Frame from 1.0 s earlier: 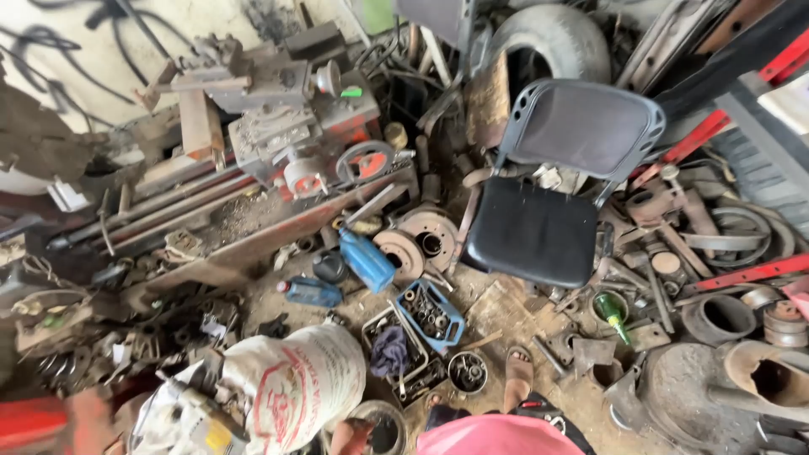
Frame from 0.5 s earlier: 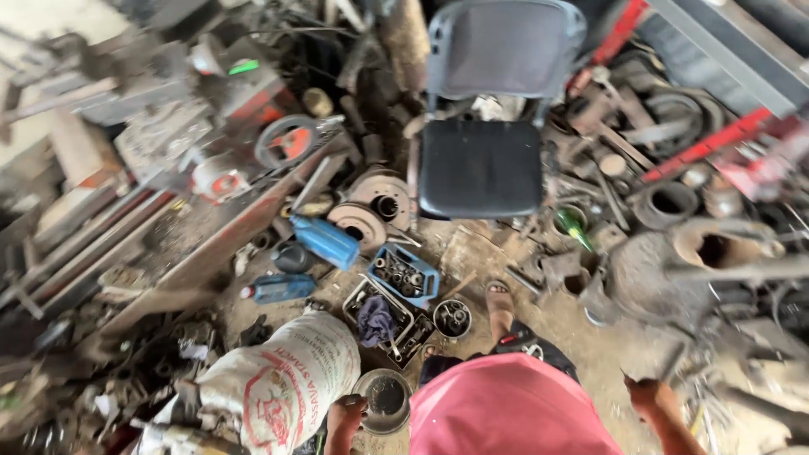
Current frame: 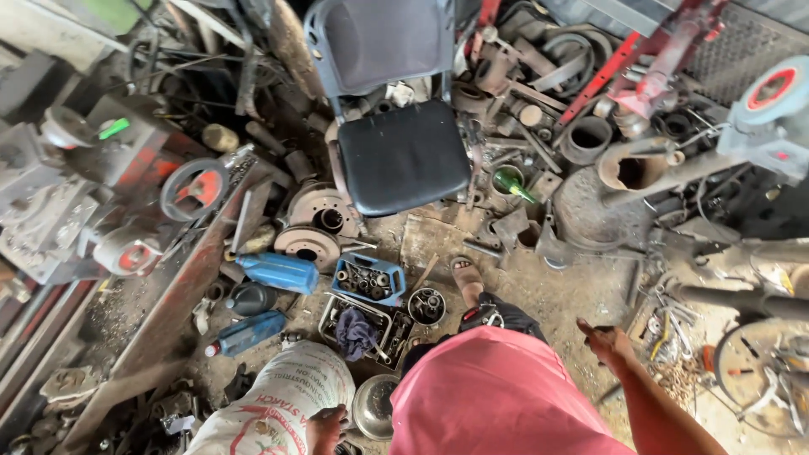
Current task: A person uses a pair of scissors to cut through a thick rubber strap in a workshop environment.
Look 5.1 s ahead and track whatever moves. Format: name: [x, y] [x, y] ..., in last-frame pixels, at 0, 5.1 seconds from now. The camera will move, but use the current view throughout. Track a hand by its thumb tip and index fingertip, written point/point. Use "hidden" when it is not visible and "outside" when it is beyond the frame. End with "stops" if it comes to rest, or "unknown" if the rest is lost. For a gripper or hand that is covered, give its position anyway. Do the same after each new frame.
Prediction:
small shiny metal pin: [583, 325] outside
left hand: [345, 403]/[346, 410] outside
right hand: [578, 318]/[584, 342] outside

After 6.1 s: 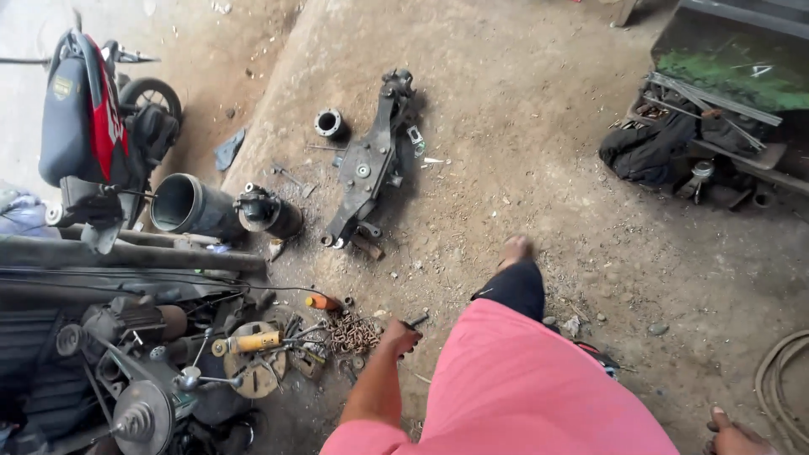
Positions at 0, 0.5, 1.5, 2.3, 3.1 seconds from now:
left hand: [422, 336]/[414, 338] [535, 170]/[536, 171] outside outside outside
right hand: [715, 407]/[705, 432] [781, 435]/outside outside outside outside

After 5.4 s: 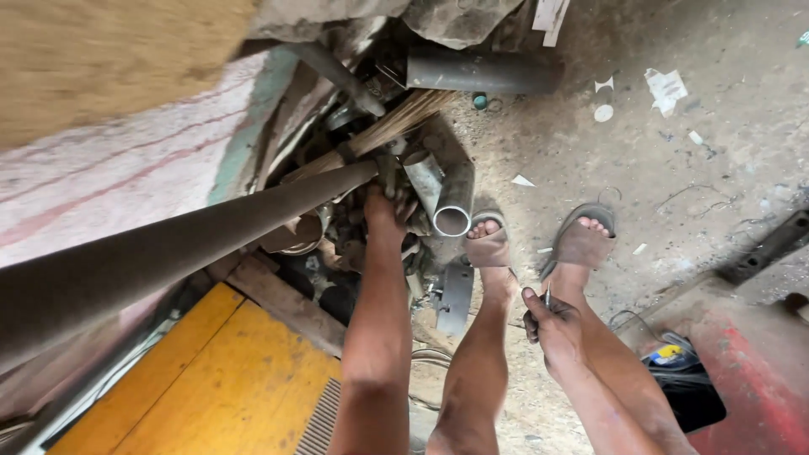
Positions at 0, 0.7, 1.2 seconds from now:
long grey rubber strap: [387, 174] [315, 333] hidden
small shiny metal pin: [547, 301] [537, 359] [584, 450]
left hand: [376, 186]/[386, 187] [268, 439]/[286, 438] unknown
right hand: [523, 292]/[537, 315] [520, 354]/[518, 376] outside

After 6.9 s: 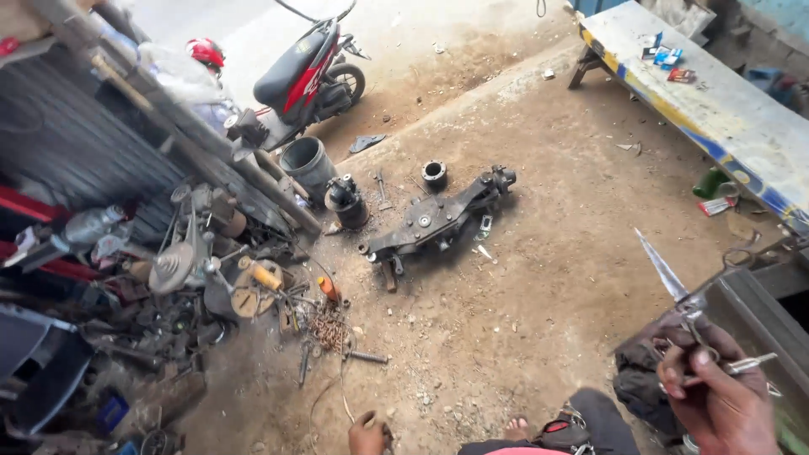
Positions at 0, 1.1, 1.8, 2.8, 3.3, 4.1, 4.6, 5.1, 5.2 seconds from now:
long grey rubber strap: hidden [608, 66] [629, 38] [580, 95] [584, 155] [639, 125] [649, 120] [661, 114] [658, 109]
long metal scissors: [685, 303] [612, 70] [627, 46] [603, 102] [615, 163] [720, 73] [697, 97] [656, 96] [653, 83]
small shiny metal pin: [748, 364] [635, 89] [657, 47] [625, 87] [632, 149] [746, 69] [712, 92] [677, 101] [676, 95]
left hand: [385, 408]/[385, 400] [598, 57]/[611, 61] [626, 31]/[631, 38] [588, 93]/[592, 94] [601, 148]/[607, 148] [644, 128]/[631, 131] [650, 123]/[638, 125] [669, 119]/[663, 126] [668, 125]/[662, 132]
right hand: [698, 357]/[701, 321] [616, 83]/[620, 70] [638, 50]/[629, 55] [633, 91]/[624, 98] [643, 150]/[629, 166] [751, 84]/[728, 88] [729, 95]/[694, 111] [667, 102]/[656, 105] [661, 91]/[655, 89]

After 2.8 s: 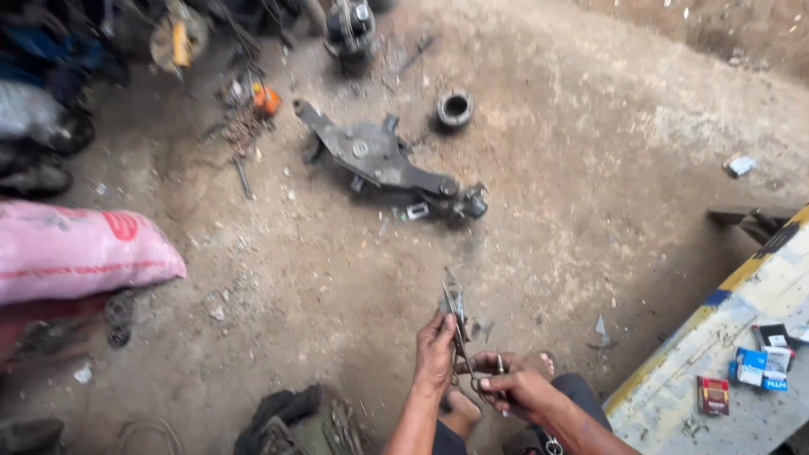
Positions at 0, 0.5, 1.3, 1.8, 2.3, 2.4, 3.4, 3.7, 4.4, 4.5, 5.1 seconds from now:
long grey rubber strap: [453, 303] [423, 324] [448, 396] [472, 403] [491, 417] [502, 411] [527, 395] [511, 403] [489, 405] [486, 404] [492, 432]
long metal scissors: [461, 339] [444, 360] outside outside [522, 406] [545, 398] [597, 370] [571, 357] [519, 435] [518, 437] outside
small shiny metal pin: [499, 364] [468, 376] outside outside [530, 434] [541, 431] [595, 396] [578, 392] [547, 450] [547, 454] outside
left hand: [454, 317]/[460, 321] [437, 342]/[439, 351] [437, 406]/[432, 388] [457, 410]/[453, 392] [487, 429]/[479, 420] [480, 427]/[473, 420] [422, 412]/[419, 409] [426, 429]/[428, 411] [457, 398]/[439, 369] [457, 398]/[436, 374] [467, 443]/[465, 409]
right hand: [479, 382]/[476, 369] [459, 394]/[443, 378] outside outside [513, 424]/[507, 407] [534, 411]/[536, 402] [589, 383]/[582, 370] [561, 371]/[559, 366] outside/[520, 447] outside/[520, 452] outside

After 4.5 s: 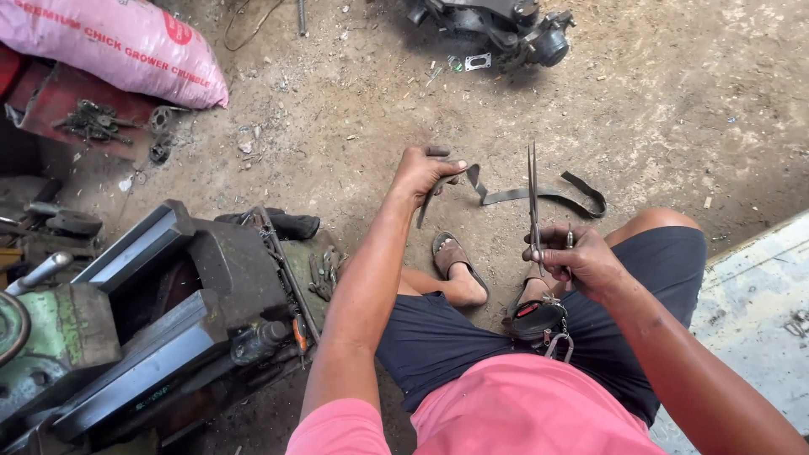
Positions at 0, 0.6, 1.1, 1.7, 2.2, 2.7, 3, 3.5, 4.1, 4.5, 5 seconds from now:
long metal scissors: [533, 212] [493, 230] [486, 236] [482, 232] [483, 229] stops
small shiny metal pin: [569, 240] [538, 256] [537, 257] [537, 255] [539, 255] [539, 254] [535, 249] stops
left hand: [463, 166]/[446, 151] [460, 195]/[470, 158] [460, 215]/[474, 160] [465, 217]/[478, 180] [465, 216]/[472, 185] [465, 216]/[474, 188] [471, 220]/[483, 190] [473, 223]/[487, 192] stops
right hand: [529, 257]/[530, 241] [510, 284]/[503, 270] [512, 286]/[506, 274] [510, 280]/[503, 271] [511, 281]/[504, 271] [512, 283]/[506, 273] [513, 273]/[502, 267] [510, 273]/[502, 267] [506, 270]/[500, 264] [505, 272]/[500, 266] [504, 265]/[495, 259]

